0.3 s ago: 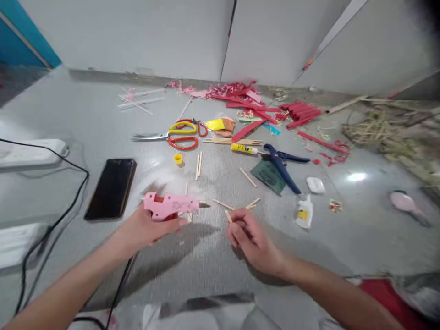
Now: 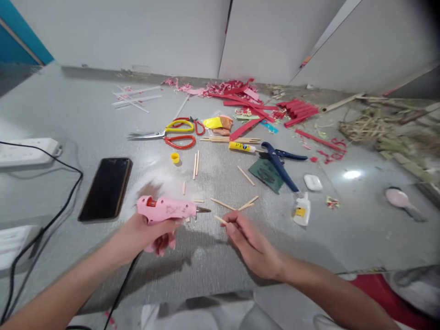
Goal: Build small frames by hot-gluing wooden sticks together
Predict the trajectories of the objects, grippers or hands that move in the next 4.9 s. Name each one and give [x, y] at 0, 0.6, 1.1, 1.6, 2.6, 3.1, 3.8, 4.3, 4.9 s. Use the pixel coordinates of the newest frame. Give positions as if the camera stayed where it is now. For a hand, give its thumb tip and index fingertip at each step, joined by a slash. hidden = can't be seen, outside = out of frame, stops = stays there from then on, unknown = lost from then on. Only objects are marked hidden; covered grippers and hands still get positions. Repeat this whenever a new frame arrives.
left hand: [183, 221]/[169, 237] [184, 228]/[166, 243] [178, 229]/[164, 245] [177, 230]/[161, 246] [180, 231]/[163, 246] [178, 235]/[165, 247] [177, 234]/[159, 252] stops

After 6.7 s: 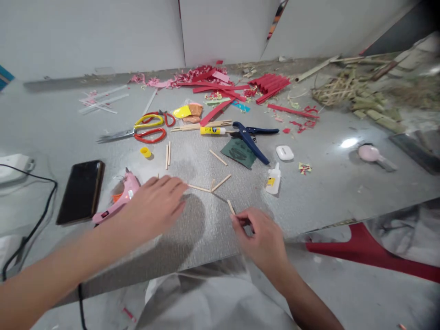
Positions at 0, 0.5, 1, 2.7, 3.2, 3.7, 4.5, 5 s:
single wooden stick: [232, 210] [239, 206] [231, 197] hidden hidden hidden [230, 144] [220, 170]
V-shaped wooden stick frame: [210, 191] [214, 192] [213, 198] [215, 194] [209, 189] [194, 185] stops
right hand: [234, 216]/[238, 224] [245, 210]/[242, 210] [237, 198]/[232, 198] [289, 173]/[285, 176] [279, 169]/[276, 173] unknown

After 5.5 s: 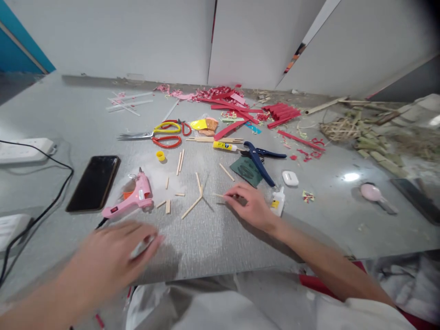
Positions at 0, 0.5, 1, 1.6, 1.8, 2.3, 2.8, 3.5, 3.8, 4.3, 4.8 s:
single wooden stick: [221, 196] [215, 196] stops
right hand: [225, 197]/[225, 199] [217, 198]/[217, 198] [216, 198]/[216, 199] stops

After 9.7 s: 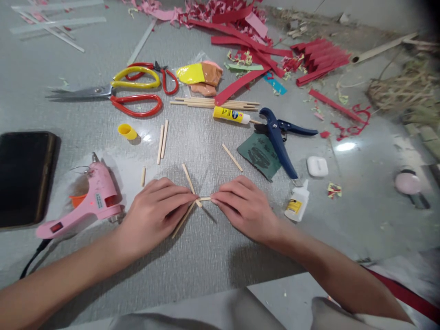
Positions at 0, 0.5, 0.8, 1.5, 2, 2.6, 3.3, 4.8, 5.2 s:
single wooden stick: [209, 198] [209, 199] [209, 201] [211, 207] [213, 213] [211, 211] [209, 213] [214, 217] [211, 216]
left hand: [191, 202]/[200, 200] [191, 202]/[200, 200] [190, 202]/[201, 202] [184, 213]/[178, 213] [182, 220]/[178, 222] [191, 214]/[192, 212] [191, 212]/[191, 216] [193, 213]/[197, 201] [195, 211]/[196, 206]
right hand: [215, 200]/[211, 201] [215, 201]/[209, 200] [215, 202]/[211, 202] [223, 199]/[214, 194] [219, 221]/[218, 216] [208, 215]/[203, 209] [204, 215]/[206, 213] [207, 216]/[198, 196] [218, 215]/[198, 203]

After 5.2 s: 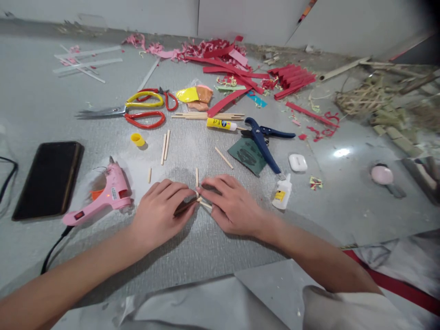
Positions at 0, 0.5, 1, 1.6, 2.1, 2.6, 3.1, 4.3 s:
single wooden stick: [208, 205] [208, 205] [209, 206] [201, 225] [195, 227] [195, 228] [195, 227] [216, 205]
V-shaped wooden stick frame: [197, 197] [198, 198] [198, 199] [198, 204] [198, 205] [198, 204] [198, 204] [188, 205]
left hand: [194, 201]/[194, 197] [193, 201]/[195, 198] [192, 203]/[196, 199] [187, 200]/[198, 197] [191, 204]/[199, 202] [191, 203]/[199, 202] [191, 202]/[200, 202] [186, 206]/[189, 189]
right hand: [213, 205]/[196, 195] [212, 206]/[195, 195] [216, 199]/[202, 191] [213, 199]/[208, 195] [206, 206]/[204, 206] [203, 206]/[202, 206] [201, 205]/[201, 206] [241, 197]/[232, 178]

